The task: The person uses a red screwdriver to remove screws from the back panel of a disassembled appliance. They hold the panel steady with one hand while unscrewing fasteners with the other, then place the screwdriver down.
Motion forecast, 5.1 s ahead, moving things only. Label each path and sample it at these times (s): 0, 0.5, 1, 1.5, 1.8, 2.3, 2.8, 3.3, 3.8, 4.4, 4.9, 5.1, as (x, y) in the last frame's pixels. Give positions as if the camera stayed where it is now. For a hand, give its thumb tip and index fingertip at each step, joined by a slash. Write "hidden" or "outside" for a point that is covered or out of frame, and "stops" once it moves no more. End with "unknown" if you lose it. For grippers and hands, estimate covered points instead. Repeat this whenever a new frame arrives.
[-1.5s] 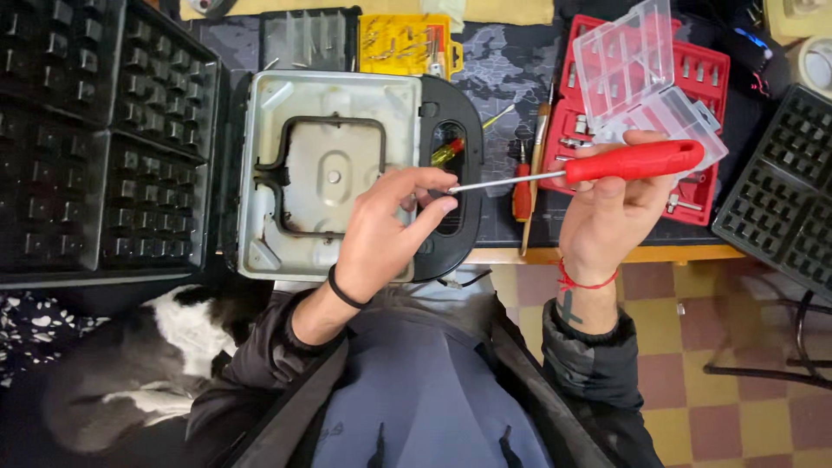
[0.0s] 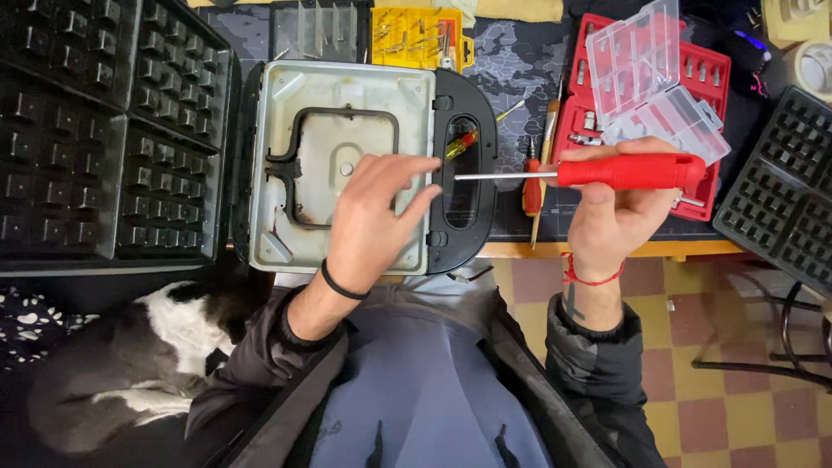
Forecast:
large red-handled screwdriver: (598, 173) (551, 157) (543, 158) (525, 159) (507, 129) (467, 100) (471, 86) (465, 98) (458, 102) (460, 97) (460, 95) (464, 101)
left hand: (439, 188)/(438, 170) (414, 183)/(421, 166) (429, 193)/(433, 168) (428, 189)/(434, 164) (431, 191)/(433, 164) (429, 194)/(433, 165) (430, 195)/(433, 165) (429, 194)/(431, 167) (432, 196)/(434, 161) (431, 211)/(431, 181) (434, 221)/(436, 201) (433, 219)/(438, 200)
right hand: (601, 194)/(632, 153) (536, 163)/(570, 136) (524, 171)/(557, 137) (499, 172)/(526, 133) (483, 147)/(507, 103) (482, 119)/(479, 55) (482, 106)/(490, 42) (475, 102)/(497, 60) (444, 124)/(468, 82) (449, 128)/(482, 71) (473, 102)/(497, 60) (459, 114)/(505, 65)

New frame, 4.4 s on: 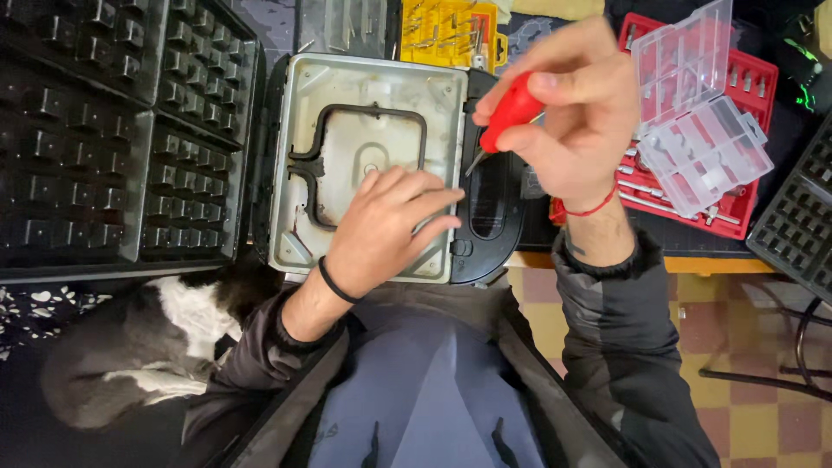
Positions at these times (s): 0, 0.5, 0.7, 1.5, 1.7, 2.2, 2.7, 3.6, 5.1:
large red-handled screwdriver: (510, 114) (508, 112) (510, 117) (497, 124) (508, 117) (501, 111) (501, 118) (513, 122) (499, 144)
left hand: (457, 220)/(459, 189) (460, 231)/(463, 210) stops
right hand: (492, 145)/(538, 90) (524, 122)/(553, 77) (503, 130)/(559, 81) (544, 137)/(506, 87) (513, 119)/(532, 80) (467, 136)/(528, 90) (485, 143)/(505, 82) (492, 132)/(548, 89) (521, 162)/(508, 115)

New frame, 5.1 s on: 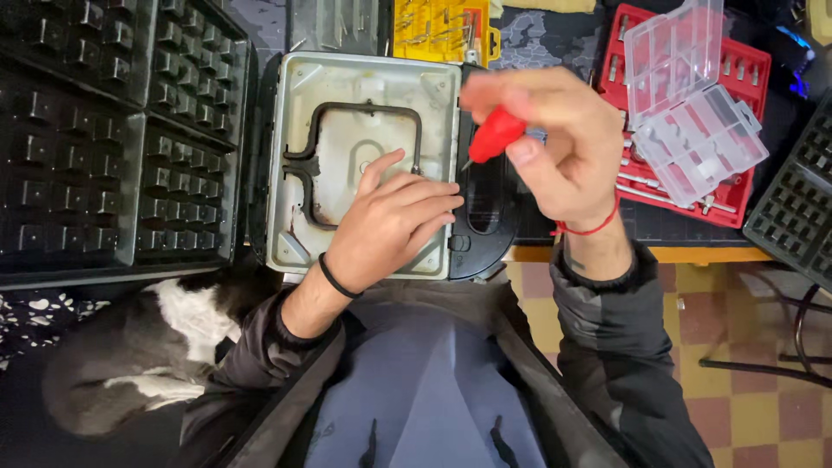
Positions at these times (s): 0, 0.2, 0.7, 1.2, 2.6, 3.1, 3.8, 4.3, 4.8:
large red-handled screwdriver: (494, 135) (501, 131) (515, 117) (510, 112) (745, 102) outside (818, 205) outside (771, 153)
left hand: (454, 215)/(461, 201) (453, 216)/(461, 202) (454, 216)/(461, 202) (453, 214)/(460, 202) (465, 220)/(465, 208) (476, 222)/(480, 208) (492, 195)/(499, 184) (498, 199)/(505, 184) (513, 206)/(518, 157)
right hand: (516, 153)/(502, 107) (521, 133)/(521, 90) (519, 127)/(541, 77) (493, 125)/(542, 76) (757, 117)/outside outside (830, 224)/outside outside outside

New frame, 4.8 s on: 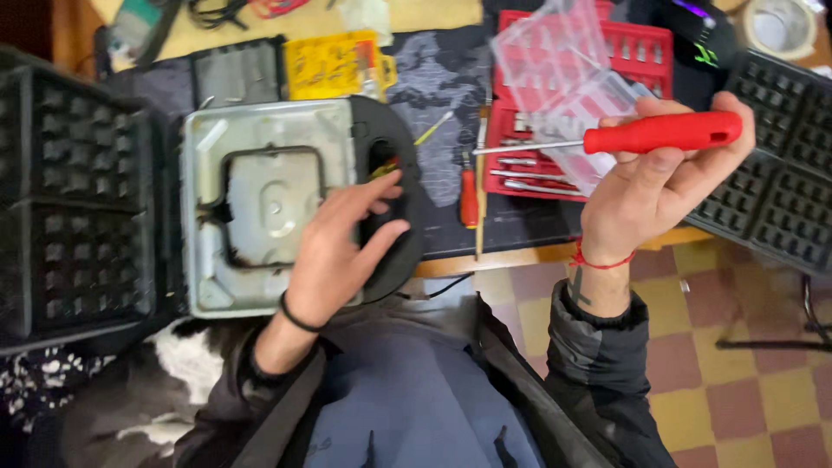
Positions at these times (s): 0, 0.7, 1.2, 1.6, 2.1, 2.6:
large red-handled screwdriver: (627, 137) (505, 156) (468, 205) (444, 205) (478, 182) (512, 118)
left hand: (402, 223)/(395, 176) (357, 216)/(360, 210) (342, 217)/(339, 219) (346, 214)/(345, 215) (359, 211)/(355, 203) (376, 235)/(363, 202)
right hand: (679, 149)/(720, 106) (558, 159)/(586, 104) (496, 219)/(553, 150) (443, 239)/(449, 178) (501, 206)/(496, 145) (533, 133)/(530, 86)

